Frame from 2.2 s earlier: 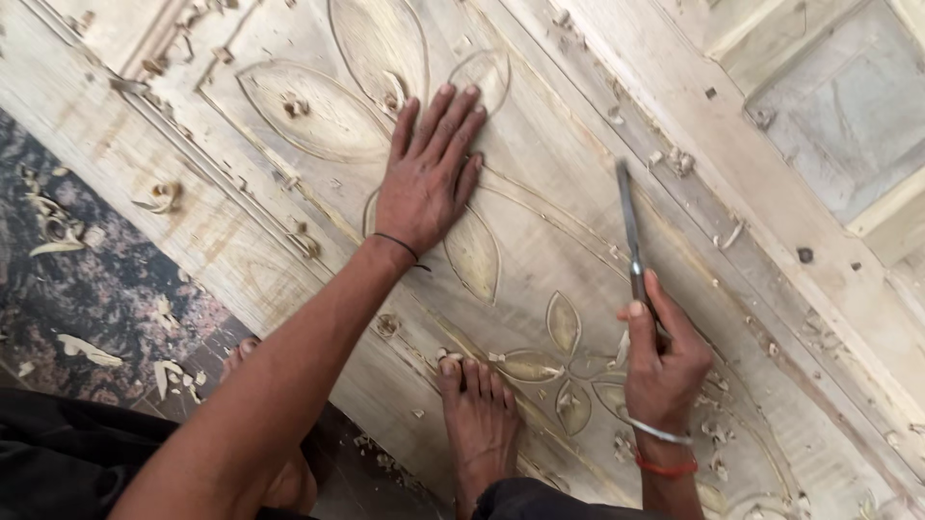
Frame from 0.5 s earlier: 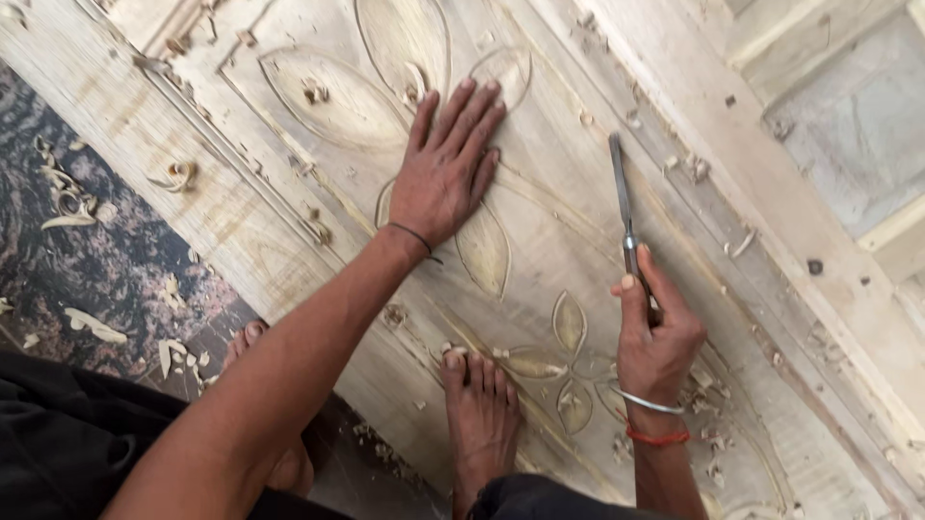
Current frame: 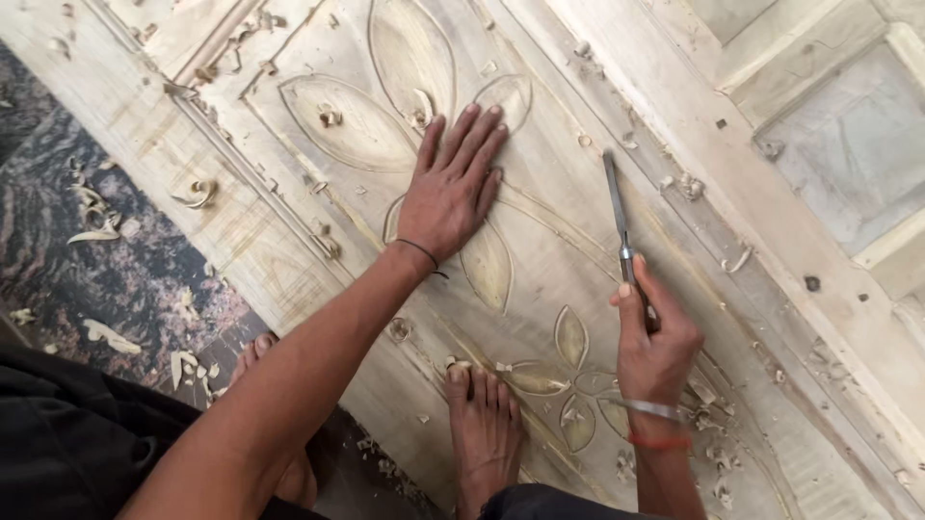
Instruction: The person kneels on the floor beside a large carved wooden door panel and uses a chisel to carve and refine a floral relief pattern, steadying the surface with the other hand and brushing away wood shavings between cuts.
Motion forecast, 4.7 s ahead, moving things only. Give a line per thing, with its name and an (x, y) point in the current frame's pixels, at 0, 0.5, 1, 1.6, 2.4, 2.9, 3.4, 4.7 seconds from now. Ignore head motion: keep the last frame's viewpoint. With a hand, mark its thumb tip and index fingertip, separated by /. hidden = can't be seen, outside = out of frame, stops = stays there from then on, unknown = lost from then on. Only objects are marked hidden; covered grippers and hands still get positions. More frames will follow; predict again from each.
metal chisel with dark wooden handle: (624, 241) (648, 226) (631, 247) (600, 256) (595, 265) (574, 259) (575, 262) (592, 251)
left hand: (493, 173)/(497, 123) (519, 158)/(521, 108) (517, 187)/(518, 138) (490, 201)/(492, 153) (483, 208)/(483, 161) (477, 208)/(478, 160) (478, 212)/(478, 166) (502, 218)/(503, 172)
right hand: (621, 285)/(633, 254) (652, 270)/(665, 237) (643, 296)/(655, 265) (606, 304)/(619, 274) (593, 305)/(608, 276) (577, 297)/(590, 266) (578, 302)/(593, 273) (595, 297)/(607, 268)

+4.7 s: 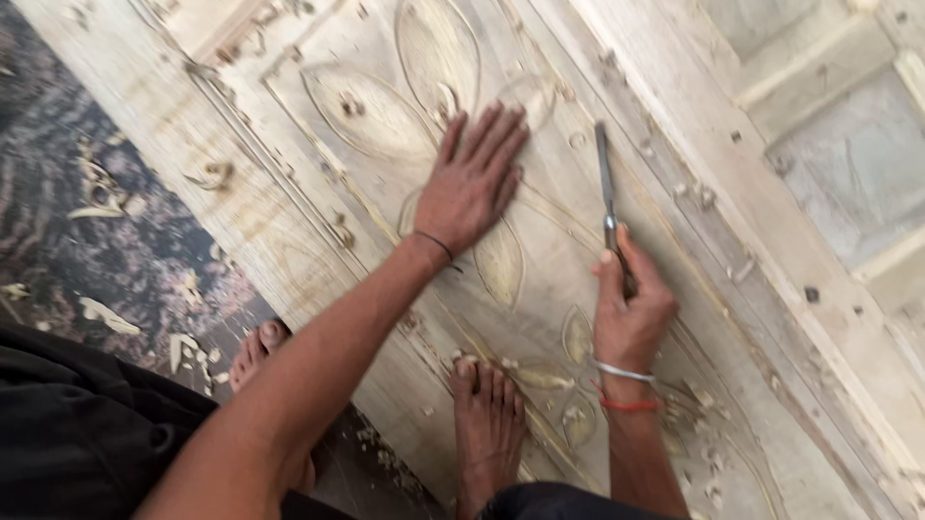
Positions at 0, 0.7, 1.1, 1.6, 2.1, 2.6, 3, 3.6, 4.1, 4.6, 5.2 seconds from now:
metal chisel with dark wooden handle: (610, 211) (602, 206) (604, 195) (608, 202) (608, 204) (636, 255) (634, 256) (622, 245) (623, 245) (616, 229) (618, 225)
right hand: (610, 259)/(623, 231) (605, 248)/(618, 216) (604, 237)/(615, 206) (607, 247)/(621, 217) (606, 243)/(617, 213) (631, 298)/(648, 269) (631, 297)/(648, 271) (622, 286)/(640, 257) (621, 288)/(637, 259) (619, 275)/(633, 245) (618, 269)/(632, 238)

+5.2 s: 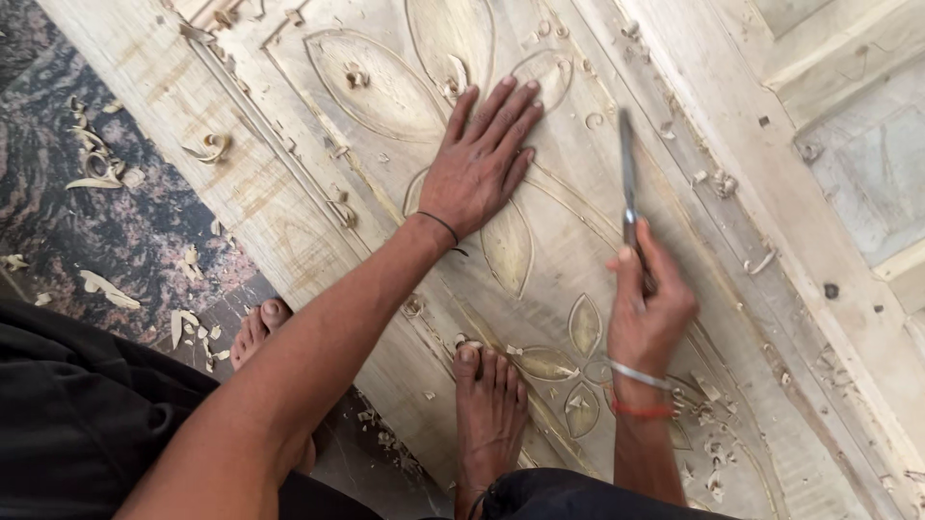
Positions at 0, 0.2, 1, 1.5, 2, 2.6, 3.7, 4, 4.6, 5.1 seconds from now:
metal chisel with dark wooden handle: (630, 204) (636, 206) (632, 192) (629, 180) (620, 167) (617, 158) (602, 155) (613, 151) (614, 167) (619, 190)
left hand: (530, 150)/(537, 97) (535, 152)/(542, 100) (536, 149)/(543, 97) (539, 149)/(547, 96) (543, 150)/(549, 96) (548, 150)/(552, 97) (563, 138)/(571, 123) (542, 119)/(554, 114) (491, 66)/(504, 9) (490, 59)/(500, 11)
right hand: (628, 249)/(644, 218) (633, 254)/(650, 225) (629, 242)/(647, 213) (628, 226)/(642, 195) (618, 207)/(634, 170) (611, 204)/(630, 173) (595, 196)/(621, 166) (601, 195)/(627, 169) (602, 223)/(627, 187) (609, 236)/(628, 212)

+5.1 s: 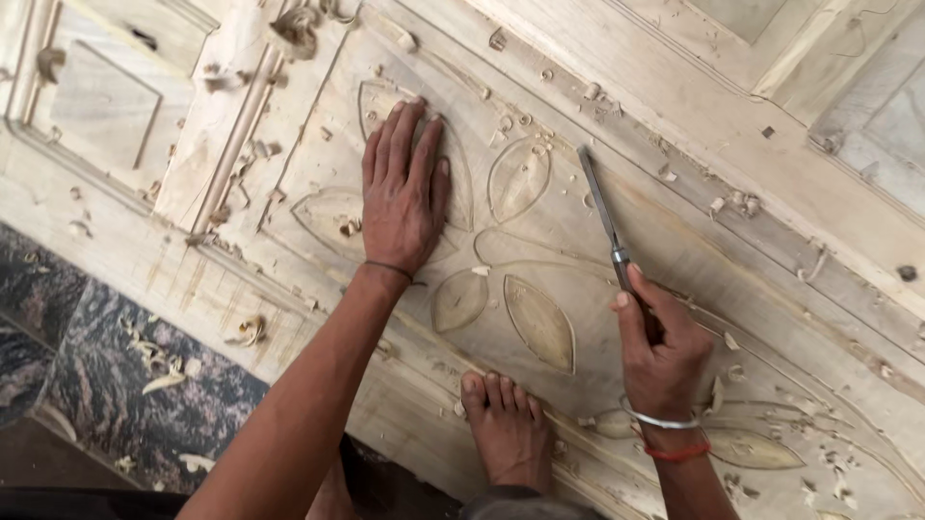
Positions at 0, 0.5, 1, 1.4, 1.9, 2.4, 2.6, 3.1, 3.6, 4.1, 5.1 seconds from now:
metal chisel with dark wooden handle: (614, 243) (615, 244) (621, 250) (611, 244) (597, 235) (592, 229) (594, 233) (580, 220) (580, 218) (551, 196) (565, 206)
left hand: (443, 162)/(436, 117) (445, 166)/(436, 120) (442, 164)/(432, 117) (441, 164)/(430, 117) (436, 162)/(425, 115) (433, 160)/(420, 113) (433, 161)/(420, 114) (430, 159)/(417, 111) (431, 157)/(416, 107) stops
right hand: (620, 293)/(631, 263) (625, 299)/(637, 270) (630, 306)/(642, 277) (626, 292)/(638, 262) (609, 289)/(619, 258) (606, 282)/(614, 250) (600, 279)/(610, 248) (593, 274)/(600, 242) (593, 268)/(600, 239) (570, 247)/(576, 216) (579, 257)/(586, 226)

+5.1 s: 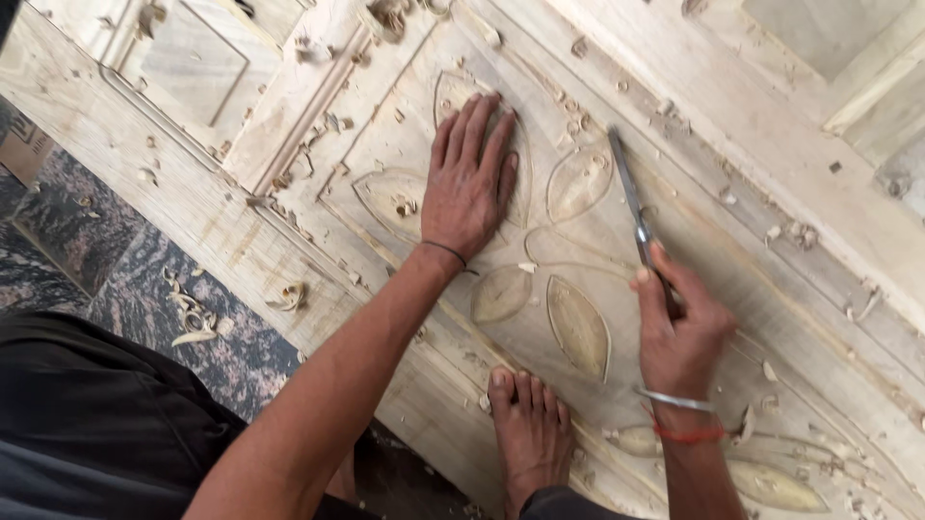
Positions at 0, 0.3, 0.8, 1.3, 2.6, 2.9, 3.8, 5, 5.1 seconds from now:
metal chisel with dark wooden handle: (639, 222) (637, 221) (640, 221) (618, 202) (620, 206) (608, 196) (595, 184) (644, 228) (638, 224)
right hand: (647, 274)/(658, 245) (643, 270)/(653, 240) (644, 266)/(656, 235) (628, 256)/(638, 227) (628, 254)/(637, 225) (615, 245)/(625, 216) (611, 237)/(616, 207) (649, 277)/(663, 247) (645, 273)/(656, 244)

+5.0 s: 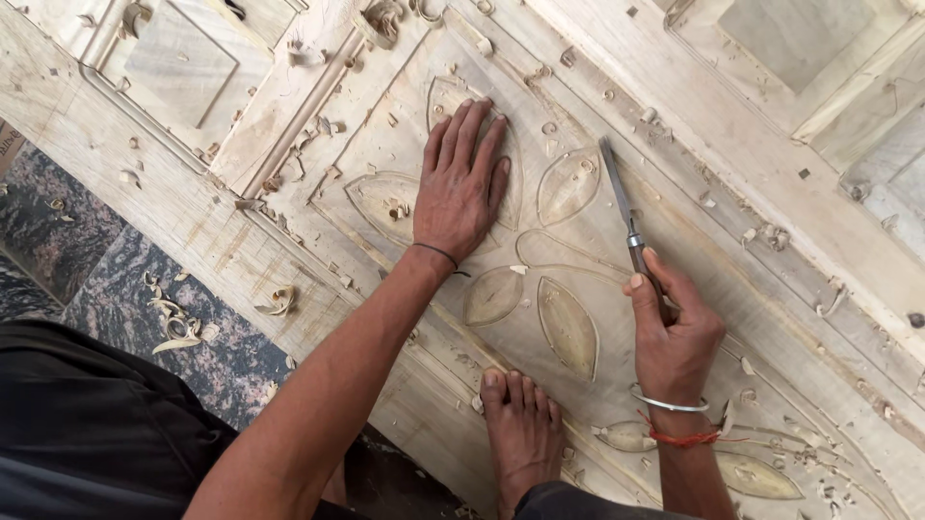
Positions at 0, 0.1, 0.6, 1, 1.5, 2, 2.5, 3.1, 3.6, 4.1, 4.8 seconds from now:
metal chisel with dark wooden handle: (632, 228) (627, 225) (602, 196) (591, 192) (586, 193) (593, 198) (592, 196) (593, 191) (596, 199) (584, 185) (587, 186)
right hand: (637, 275)/(650, 247) (633, 271)/(644, 244) (613, 243)/(621, 216) (596, 236)/(603, 207) (592, 240)/(602, 211) (599, 248)/(608, 220) (598, 242)/(605, 214) (600, 238)/(607, 208) (601, 247)/(609, 217) (598, 235)/(606, 206) (592, 232)/(597, 203)

